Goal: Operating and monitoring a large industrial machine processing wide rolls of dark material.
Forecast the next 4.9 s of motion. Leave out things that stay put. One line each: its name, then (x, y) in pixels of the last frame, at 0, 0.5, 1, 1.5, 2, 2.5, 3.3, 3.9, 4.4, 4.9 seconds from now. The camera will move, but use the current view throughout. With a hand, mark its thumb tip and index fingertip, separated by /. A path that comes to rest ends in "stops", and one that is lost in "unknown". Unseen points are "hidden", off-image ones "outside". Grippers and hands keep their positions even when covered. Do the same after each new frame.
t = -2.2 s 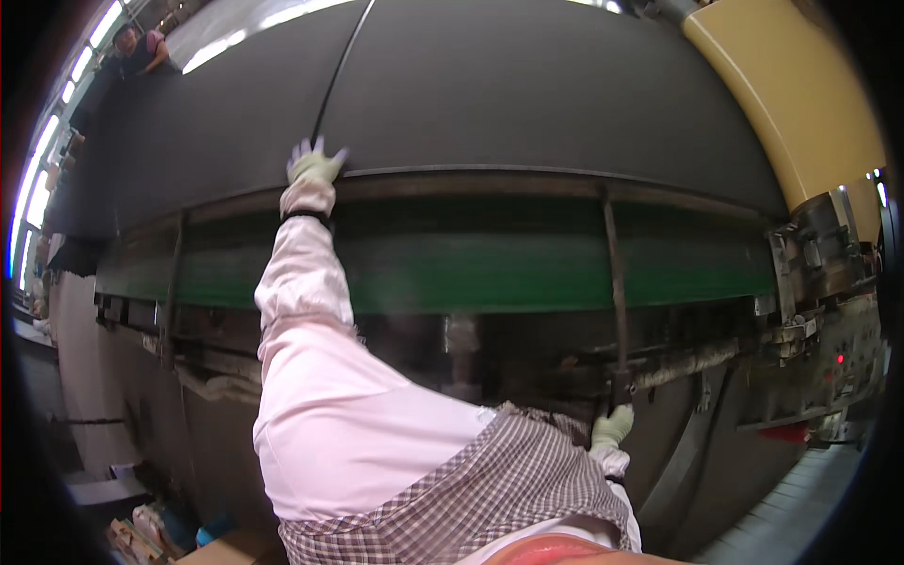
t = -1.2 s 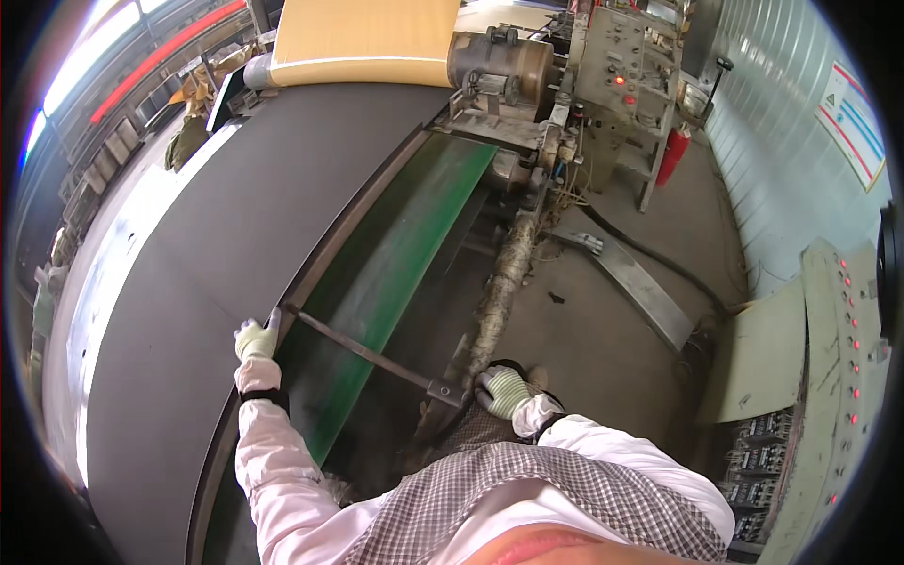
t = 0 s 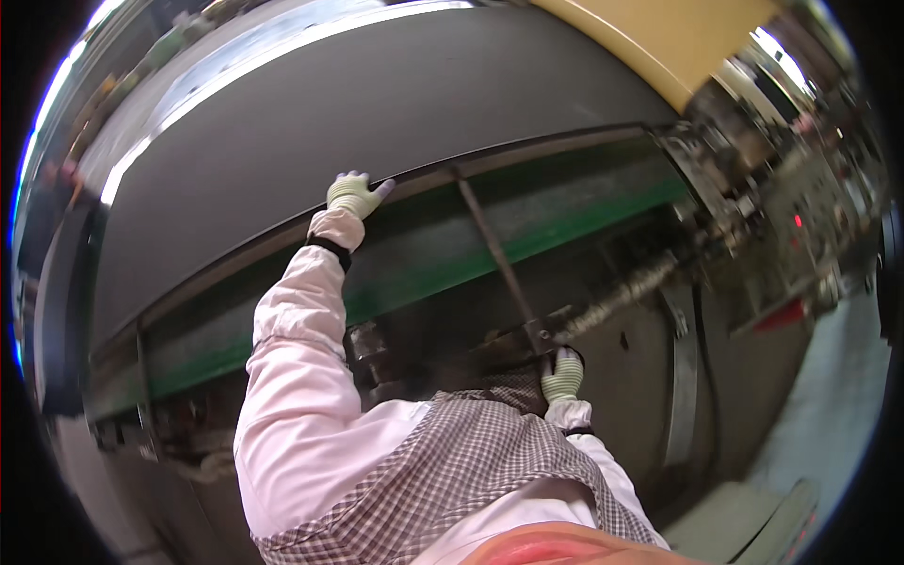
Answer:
dark gray foam sheet: (346, 120) (408, 101) (344, 141) (343, 129) (330, 129) (454, 101) (527, 90) (621, 74) stops
dark gray foam sheet: (65, 304) (65, 304) (65, 304) (65, 304) (132, 247) (182, 224) (253, 175) (302, 139) (377, 106) (429, 95)
left hand: (390, 184)/(366, 184) (498, 159)/(470, 155) (468, 155)/(453, 145) (323, 192)/(310, 192) (239, 229)/(217, 223) (312, 208)/(302, 198) (424, 163)/(408, 146) (292, 210)/(283, 206) (402, 179)/(381, 171) (503, 154)/(478, 146)

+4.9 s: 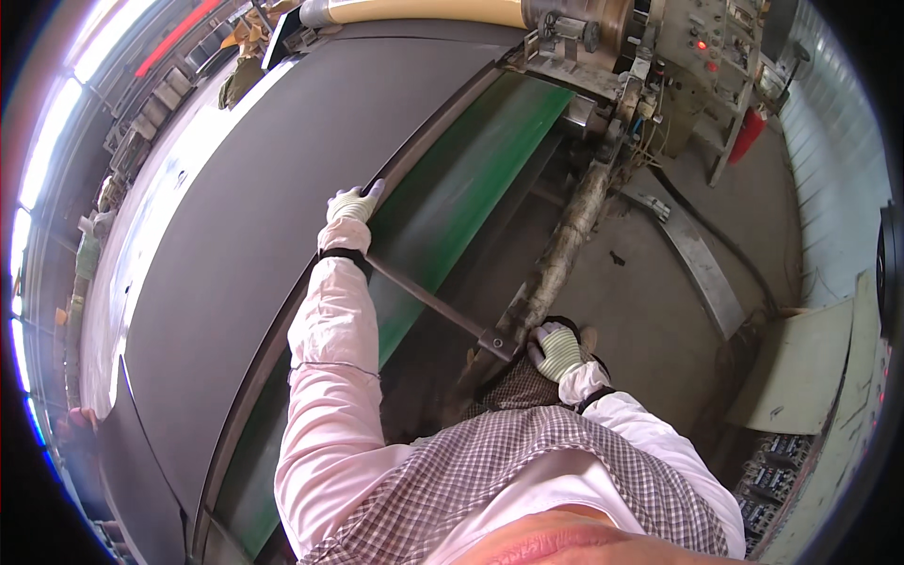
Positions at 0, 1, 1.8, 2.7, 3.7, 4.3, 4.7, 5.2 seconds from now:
dark gray foam sheet: (261, 205) (204, 301) (217, 266) (427, 25) (427, 25) (427, 25) hidden hidden
dark gray foam sheet: (138, 480) (138, 480) (154, 457) (183, 362) (253, 215) (283, 179) (280, 189) (241, 260)
left hand: (379, 186)/(357, 192) (273, 312)/(265, 319) (256, 342)/(246, 345) (333, 234)/(312, 225) (290, 295)/(276, 294) (374, 194)/(352, 196) (305, 264)/(306, 244) (275, 311)/(267, 317)
right hand: (530, 349)/(535, 337) (542, 335)/(547, 328) (545, 334)/(553, 321) (538, 341)/(541, 334) (529, 347)/(534, 336) (529, 350)/(533, 340) (529, 348)/(535, 338) (542, 335)/(547, 328)

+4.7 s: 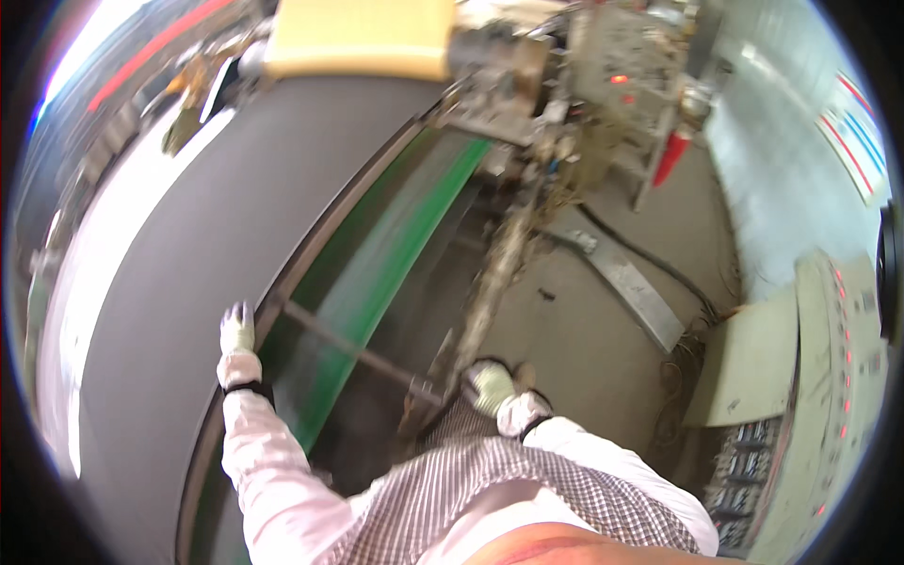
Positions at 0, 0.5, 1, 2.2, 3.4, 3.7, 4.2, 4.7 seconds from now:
dark gray foam sheet: (219, 247) (189, 311) (210, 283) (288, 165) (288, 165) hidden hidden hidden
dark gray foam sheet: hidden hidden (120, 501) (135, 391) (191, 280) (204, 256) (168, 360) (166, 367)
left hand: (244, 321)/(245, 301) (219, 367)/(212, 374) (181, 441)/(168, 447) (254, 301)/(240, 296) (267, 303)/(251, 305) (297, 259)/(284, 259) (199, 396)/(193, 398) (229, 363)/(223, 366)
right hand: (464, 389)/(469, 379) (475, 375)/(480, 368) (483, 374)/(489, 357) (469, 385)/(472, 375) (463, 386)/(469, 377) (463, 388)/(466, 378) (470, 377)/(475, 367) (482, 370)/(488, 355)

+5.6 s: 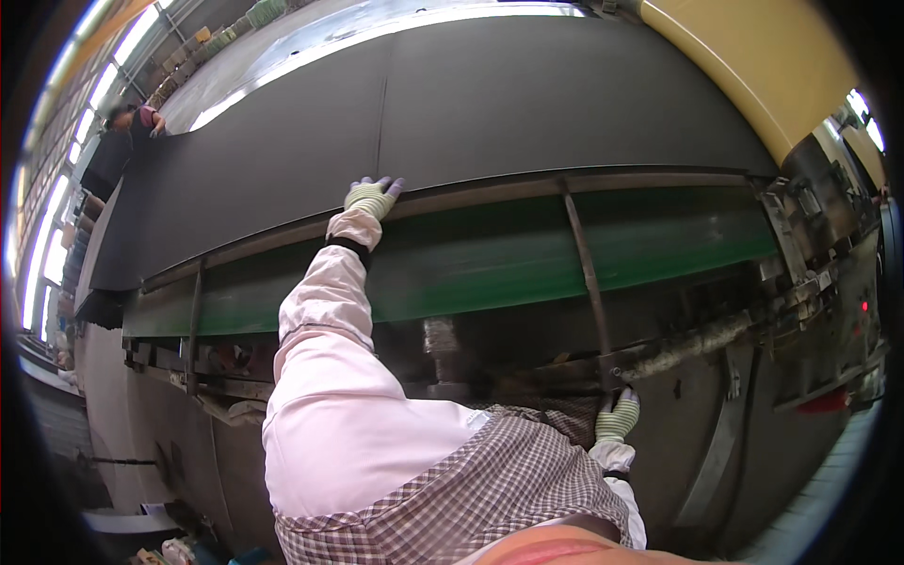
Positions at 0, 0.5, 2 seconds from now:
dark gray foam sheet: (558, 96) (617, 95) (726, 116)
dark gray foam sheet: (247, 162) (339, 130) (564, 122)
left hand: (400, 185)/(384, 181) (516, 173)/(490, 163) (537, 172)/(518, 164)

